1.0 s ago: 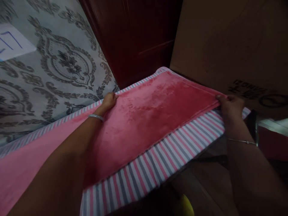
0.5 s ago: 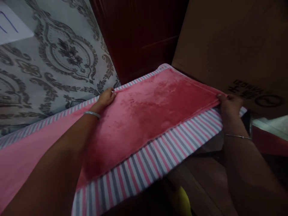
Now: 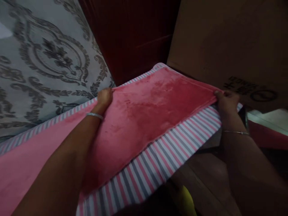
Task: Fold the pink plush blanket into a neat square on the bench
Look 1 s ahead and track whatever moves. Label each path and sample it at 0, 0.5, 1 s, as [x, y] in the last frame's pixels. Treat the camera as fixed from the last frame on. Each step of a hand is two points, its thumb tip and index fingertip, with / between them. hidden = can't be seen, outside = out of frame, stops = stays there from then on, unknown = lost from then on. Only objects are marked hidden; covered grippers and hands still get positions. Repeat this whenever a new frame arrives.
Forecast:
pink plush blanket: [115, 132] [118, 128] [128, 119]

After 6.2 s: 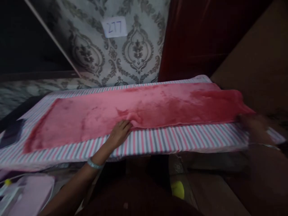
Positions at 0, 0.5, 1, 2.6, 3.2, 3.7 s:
pink plush blanket: [142, 108] [138, 107] [140, 111] [137, 114] [120, 114] [109, 115]
left hand: [130, 130]/[132, 125] [123, 126]/[129, 122] [118, 109]/[122, 109] [110, 102]/[110, 96] [42, 133]/[43, 133] [34, 123]/[34, 122]

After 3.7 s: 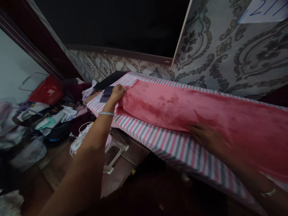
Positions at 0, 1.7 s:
pink plush blanket: [198, 114] [210, 121]
left hand: [124, 89]/[124, 89] [123, 95]/[119, 94]
right hand: [193, 130]/[184, 128] [181, 137]/[175, 132]

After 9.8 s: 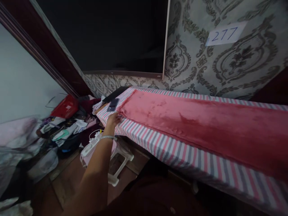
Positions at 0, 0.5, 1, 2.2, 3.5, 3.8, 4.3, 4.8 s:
pink plush blanket: hidden [198, 122] [202, 122] [240, 127] [247, 131] [240, 130] stops

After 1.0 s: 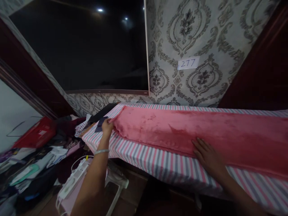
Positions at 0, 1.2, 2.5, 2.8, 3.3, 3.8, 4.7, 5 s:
pink plush blanket: [191, 132] [221, 132] [226, 134] [219, 134] stops
left hand: [114, 122]/[113, 120] [164, 139]/[169, 134] [176, 135]/[180, 132] [160, 126]/[157, 118] [161, 128]/[159, 119] [159, 126]/[158, 120] [158, 113]/[156, 110] [159, 113]/[157, 110]
right hand: [195, 150]/[191, 141] [170, 112]/[171, 109] [177, 109]/[176, 103] [170, 115]/[173, 110] [169, 115]/[171, 111] [158, 116]/[157, 113] [165, 112]/[169, 108] [170, 112]/[175, 109]

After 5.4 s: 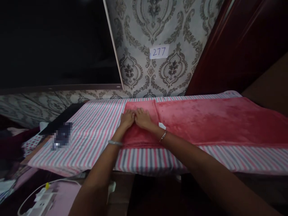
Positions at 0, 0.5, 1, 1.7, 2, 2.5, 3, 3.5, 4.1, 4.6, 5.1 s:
left hand: [132, 114]/[133, 111] [134, 122]/[133, 117] [134, 122]/[132, 116] [136, 135]/[135, 125] [136, 135]/[135, 126] [129, 119]/[129, 114] [132, 120]/[131, 115] [129, 109]/[131, 109] [134, 109]/[133, 105] [134, 108]/[133, 103] [142, 124]/[142, 116]
right hand: [136, 116]/[136, 111] [143, 124]/[147, 116] [147, 122]/[149, 116] [142, 135]/[145, 124] [146, 135]/[147, 124] [132, 116]/[131, 111] [138, 118]/[140, 111] [138, 109]/[137, 105] [145, 107]/[149, 103] [149, 110]/[151, 105] [144, 130]/[143, 120]

